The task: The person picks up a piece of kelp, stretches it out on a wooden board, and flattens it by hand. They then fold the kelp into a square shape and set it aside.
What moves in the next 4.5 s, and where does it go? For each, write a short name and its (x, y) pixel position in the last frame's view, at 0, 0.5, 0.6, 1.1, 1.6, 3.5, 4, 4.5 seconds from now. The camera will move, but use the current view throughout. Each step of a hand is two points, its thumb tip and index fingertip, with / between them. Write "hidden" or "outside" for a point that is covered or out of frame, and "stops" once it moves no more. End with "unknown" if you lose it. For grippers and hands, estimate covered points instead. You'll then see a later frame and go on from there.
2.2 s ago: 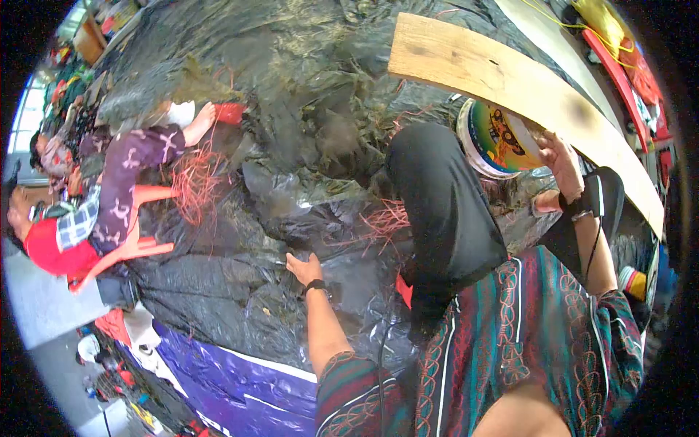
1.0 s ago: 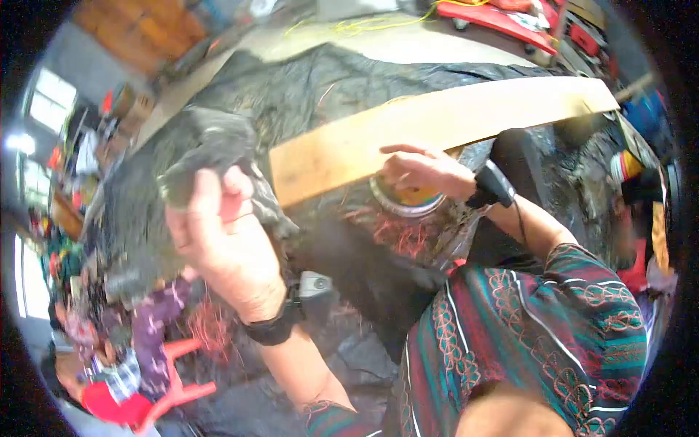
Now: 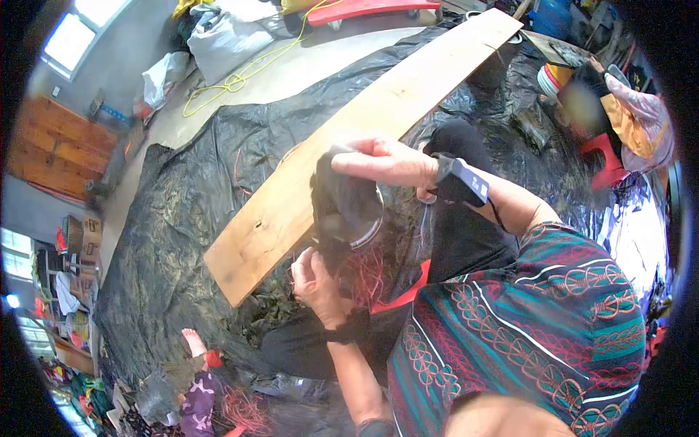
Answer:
long dark green kelp strip: (341, 208) (362, 217) (364, 217) (376, 187) (340, 186) (333, 68) (346, 123) (307, 154)
left hand: (315, 256)/(311, 251) (305, 251)/(305, 242) (308, 251)/(307, 242) (301, 230)/(316, 229) (237, 220)/(250, 209) (97, 217)/(102, 204) (243, 210)/(253, 226) (233, 238)/(238, 243)
right hand: (337, 167)/(326, 171) (347, 180)/(344, 186) (350, 182)/(348, 180) (352, 121)/(346, 140) (356, 154)/(347, 161) outside (405, 99)/(404, 92) (312, 186)/(301, 179)

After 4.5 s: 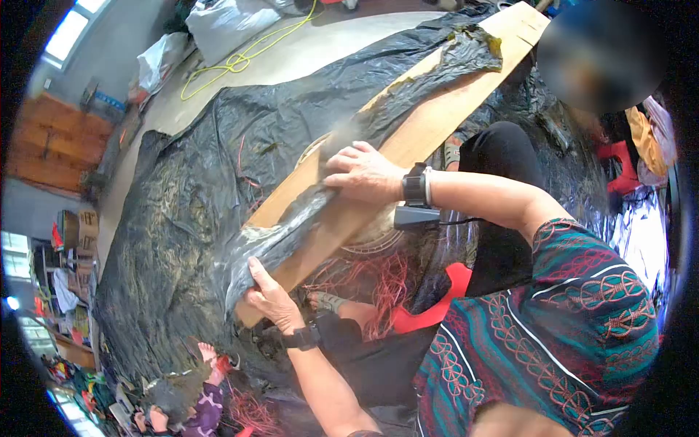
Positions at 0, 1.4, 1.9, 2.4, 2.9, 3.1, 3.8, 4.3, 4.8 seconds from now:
long dark green kelp strip: (341, 153) (314, 214) (298, 248) (294, 209) (275, 221) (275, 219) (277, 215) (289, 214) (340, 175)
left hand: (250, 260)/(254, 262) (275, 272)/(281, 285) (283, 272)/(261, 266) (290, 270)/(275, 274) (295, 272)/(270, 270) (288, 282)/(272, 280) (272, 287)/(245, 279) (253, 289)/(252, 290) (260, 261)/(237, 261)
right hand: (345, 192)/(332, 183) (260, 247)/(258, 241) (247, 249)/(253, 238) (235, 256)/(236, 243) (237, 270)/(233, 267) (234, 264)/(226, 262) (225, 258)/(221, 255) (245, 281)/(224, 267) (269, 232)/(263, 226)

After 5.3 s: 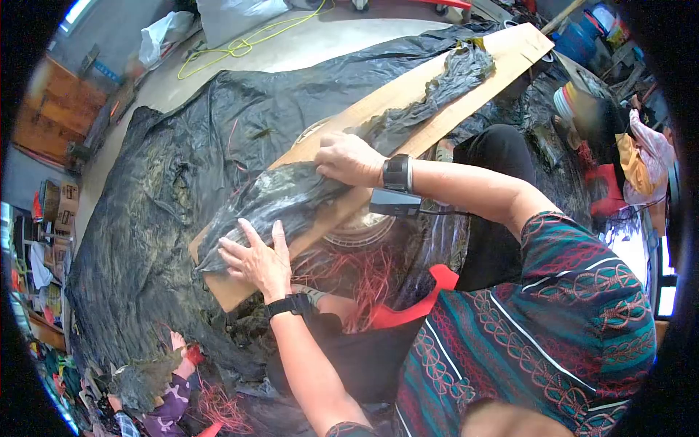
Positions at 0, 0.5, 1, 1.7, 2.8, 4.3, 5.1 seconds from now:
long dark green kelp strip: (344, 164) (341, 169) (339, 165) (346, 151) (364, 154) (347, 171) (384, 147)
left hand: (274, 226)/(239, 219) (293, 228)/(236, 221) (295, 229)/(237, 223) (296, 230)/(239, 226) (316, 191)/(301, 174) (323, 192)/(306, 166) (322, 188)/(301, 163)
right hand: (321, 172)/(324, 165) (318, 171)/(320, 167) (306, 159)/(306, 153) (329, 187)/(330, 181) (339, 217)/(340, 209) (321, 148)/(320, 142) (409, 144)/(408, 121)

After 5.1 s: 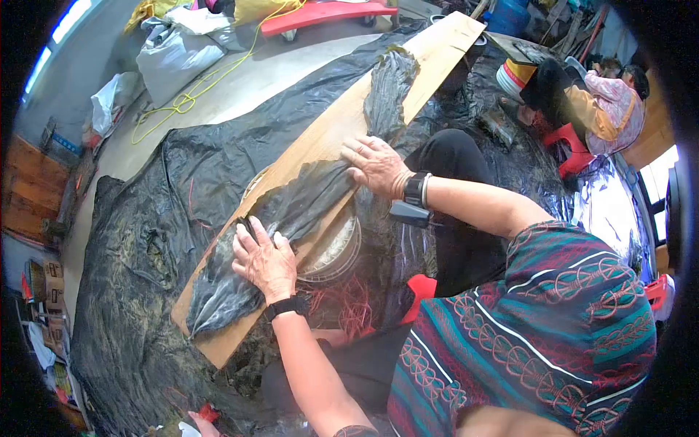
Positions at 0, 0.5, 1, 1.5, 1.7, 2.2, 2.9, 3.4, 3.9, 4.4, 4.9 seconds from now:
long dark green kelp strip: (325, 184) (313, 197) (311, 204) (316, 198) (313, 198) (311, 195) (314, 178) (335, 179) (345, 175) (348, 160) (357, 156)
right hand: (349, 174)/(344, 151) (314, 180)/(312, 169) (302, 180)/(306, 169) (305, 180)/(302, 173) (300, 179)/(296, 175) (298, 184)/(296, 179) (319, 227)/(315, 222) (325, 233)/(324, 227) (394, 132)/(379, 119) (388, 122)/(388, 105) (418, 87)/(420, 79)

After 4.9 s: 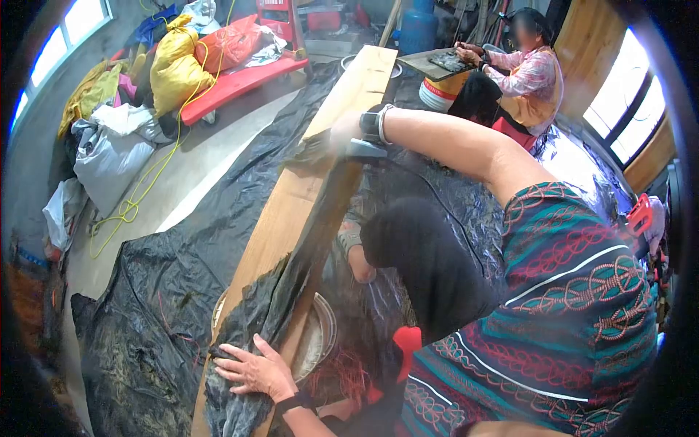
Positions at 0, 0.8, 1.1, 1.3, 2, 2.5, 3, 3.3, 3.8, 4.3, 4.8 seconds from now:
long dark green kelp strip: (304, 251) (308, 261) (283, 291) (261, 317) (268, 289) (266, 293) (269, 288) (267, 294) (272, 285) (272, 282) (273, 277)
right hand: (344, 158)/(344, 147) (321, 146)/(318, 140) (288, 267)/(283, 259) (287, 269)/(287, 259) (256, 252)/(257, 249) (253, 253)/(255, 248) (260, 267)/(255, 261) (287, 299)/(269, 277) (296, 300)/(279, 263) (299, 306)/(282, 270) (288, 287)/(287, 272)

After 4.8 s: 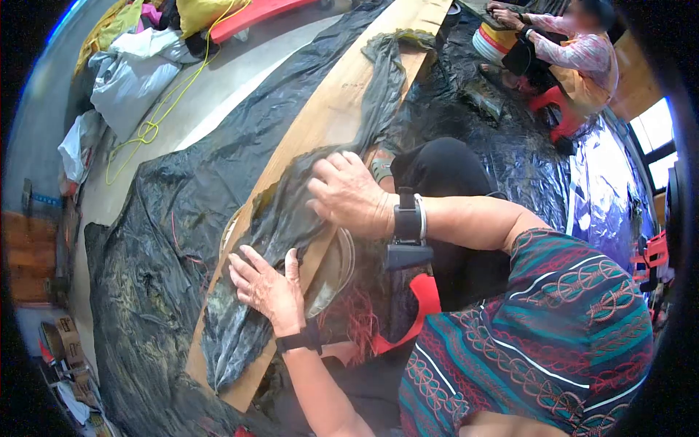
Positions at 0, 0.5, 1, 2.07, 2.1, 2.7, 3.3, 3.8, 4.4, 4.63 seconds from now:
long dark green kelp strip: (297, 199) (286, 217) (281, 230) (273, 233) (273, 233) (266, 233) (257, 249) (256, 252) (251, 265) (255, 254)
left hand: (289, 253)/(242, 249) (288, 269)/(240, 257) (269, 300)/(263, 298) (254, 294)/(233, 279) (256, 294)/(234, 279) (271, 290)/(241, 275) (273, 326)/(248, 317) (267, 321)/(262, 318) (241, 318)/(231, 308) (244, 302)/(223, 294)
right hand: (314, 212)/(315, 194) (279, 239)/(263, 205) (281, 250)/(263, 205) (290, 265)/(264, 205) (290, 265)/(263, 205) (275, 264)/(254, 205) (274, 284)/(244, 259) (274, 294)/(244, 260) (269, 300)/(243, 256) (270, 299)/(242, 255)

